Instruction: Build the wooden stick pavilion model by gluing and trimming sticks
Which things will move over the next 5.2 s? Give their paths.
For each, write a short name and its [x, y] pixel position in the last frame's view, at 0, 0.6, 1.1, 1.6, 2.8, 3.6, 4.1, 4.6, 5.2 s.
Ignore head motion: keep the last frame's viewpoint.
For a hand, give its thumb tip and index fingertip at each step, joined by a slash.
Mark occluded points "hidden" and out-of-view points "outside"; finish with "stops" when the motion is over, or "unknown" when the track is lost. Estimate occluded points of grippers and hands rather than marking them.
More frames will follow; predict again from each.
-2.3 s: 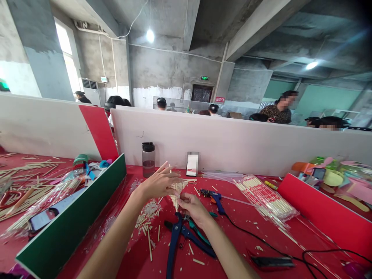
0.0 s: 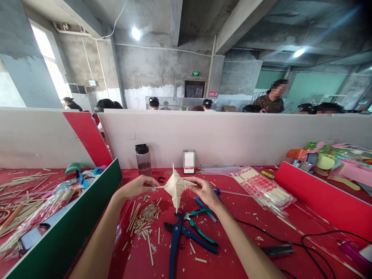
wooden stick pavilion roof model: [176, 187] [176, 190] [176, 188] [176, 188] [172, 182] [166, 184] [166, 185] [165, 187] [177, 183]
green-handled cutting pliers: [198, 220] [198, 220] [198, 220] [198, 220] [198, 220] [198, 220] [195, 217] [209, 198] [208, 206]
left hand: [158, 190]/[160, 189] [157, 194]/[158, 194] [159, 192]/[158, 192] [160, 191]/[159, 191] [169, 184]/[169, 173] [162, 184]/[163, 176] unknown
right hand: [188, 186]/[186, 180] [187, 192]/[185, 185] [187, 192]/[186, 181] [186, 191]/[186, 182] [179, 193]/[178, 188] [191, 231]/[190, 209] [193, 228]/[192, 212] [204, 196]/[194, 197] [199, 199]/[190, 202]

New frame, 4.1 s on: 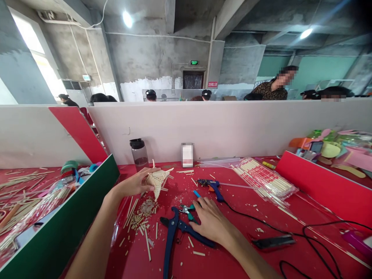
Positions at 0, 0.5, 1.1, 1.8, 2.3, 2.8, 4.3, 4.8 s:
wooden stick pavilion roof model: [162, 180] [162, 182] [173, 178] [173, 181] [171, 180] [169, 178] [173, 175] [172, 174]
green-handled cutting pliers: [190, 213] [204, 195] [203, 202] [197, 211] [205, 210] [193, 203] [198, 215] [198, 215]
right hand: [191, 222]/[190, 206] [201, 191]/[192, 192] [196, 194]/[188, 197] [180, 218]/[185, 201] [192, 201]/[191, 200] [189, 196]/[185, 205] [191, 198]/[185, 204] [190, 201]/[182, 195]

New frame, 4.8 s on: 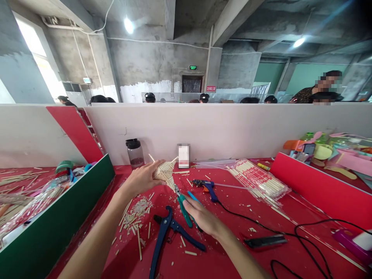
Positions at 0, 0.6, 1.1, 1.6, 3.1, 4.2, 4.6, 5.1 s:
right hand: [182, 199]/[175, 194] [183, 198]/[178, 207] [183, 199]/[179, 208] [184, 198]/[182, 209] [181, 201]/[175, 205] [184, 196]/[180, 209] stops

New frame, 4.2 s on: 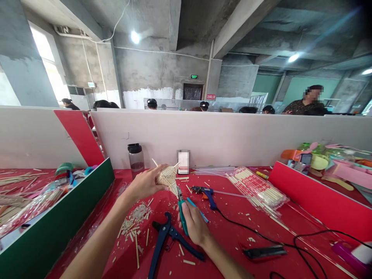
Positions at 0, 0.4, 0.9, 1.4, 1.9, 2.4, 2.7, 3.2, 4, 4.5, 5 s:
wooden stick pavilion roof model: [169, 179] [171, 182] [171, 183] [172, 183] [172, 184] [173, 184] [172, 185] [173, 183] [171, 185] stops
left hand: [166, 186]/[167, 166] [167, 190]/[170, 169] [171, 191]/[171, 169] [171, 192]/[171, 170] [168, 192]/[172, 171] [168, 192]/[173, 170] [167, 193]/[172, 171] [169, 191]/[173, 169] [167, 194]/[172, 171] [167, 193]/[172, 172] [169, 196]/[172, 172]
right hand: [184, 203]/[179, 216] [183, 203]/[179, 216] [184, 204]/[181, 216] [184, 205]/[182, 216] [183, 208]/[182, 217] [184, 207]/[182, 217] [182, 207]/[181, 219] [185, 202]/[181, 215] [186, 222]/[177, 206] [184, 223]/[178, 212] [187, 220]/[181, 215]

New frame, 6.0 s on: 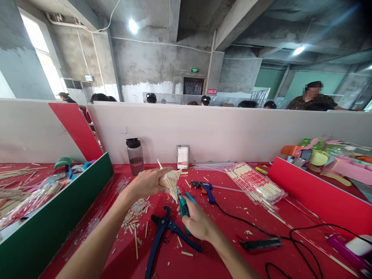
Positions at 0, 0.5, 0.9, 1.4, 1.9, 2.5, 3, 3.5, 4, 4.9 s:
right hand: [186, 218]/[179, 209] [186, 216]/[177, 197] [186, 219]/[177, 207] [186, 221]/[176, 204] [186, 221]/[177, 209] [181, 218]/[173, 204] [181, 214]/[175, 209] [177, 202]/[175, 212] [177, 206]/[177, 213] [174, 207]/[176, 210]

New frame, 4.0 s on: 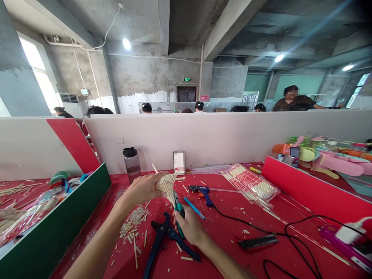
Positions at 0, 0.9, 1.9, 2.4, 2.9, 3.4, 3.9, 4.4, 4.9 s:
wooden stick pavilion roof model: [167, 184] [166, 186] [162, 185] [160, 185] [161, 178] [162, 179] [163, 181] stops
green-handled cutting pliers: [179, 210] [178, 212] [174, 213] [173, 212] [176, 193] [179, 202] [181, 206] stops
right hand: [175, 211]/[176, 218] [172, 212]/[174, 216] [172, 194]/[170, 214] [174, 194]/[170, 213] [174, 190]/[177, 200] [178, 192]/[177, 205] [179, 192]/[177, 205] [180, 194]/[178, 206] [179, 196]/[176, 206]

